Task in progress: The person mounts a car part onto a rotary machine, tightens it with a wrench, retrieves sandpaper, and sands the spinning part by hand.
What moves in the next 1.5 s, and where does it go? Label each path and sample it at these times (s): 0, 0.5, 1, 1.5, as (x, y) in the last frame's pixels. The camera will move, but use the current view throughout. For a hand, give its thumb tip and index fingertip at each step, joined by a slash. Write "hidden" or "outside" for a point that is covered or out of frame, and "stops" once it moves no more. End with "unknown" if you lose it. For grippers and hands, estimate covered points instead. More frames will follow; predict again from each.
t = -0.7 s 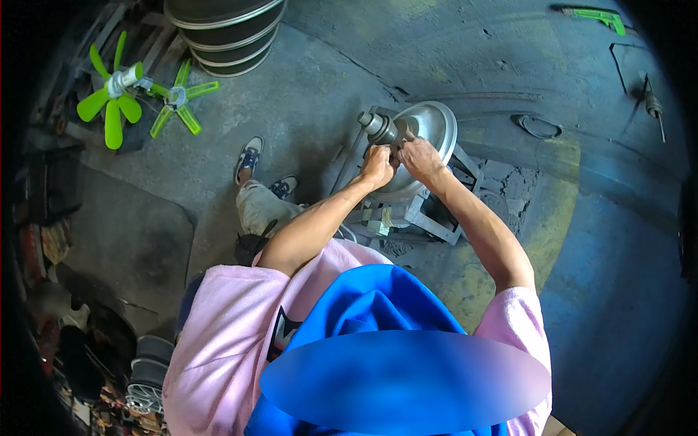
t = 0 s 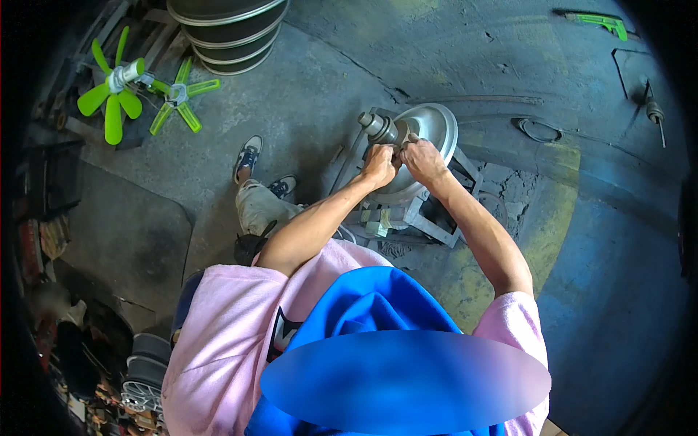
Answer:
small piece of sandpaper: (397, 155) (400, 155) (391, 130) (397, 149)
left hand: (400, 157)/(399, 156) (400, 156)/(398, 156) (392, 134)/(390, 130) (393, 155)/(389, 158)
right hand: (408, 158)/(410, 159) (409, 158)/(412, 160) (404, 129)/(407, 130) (408, 147)/(412, 149)

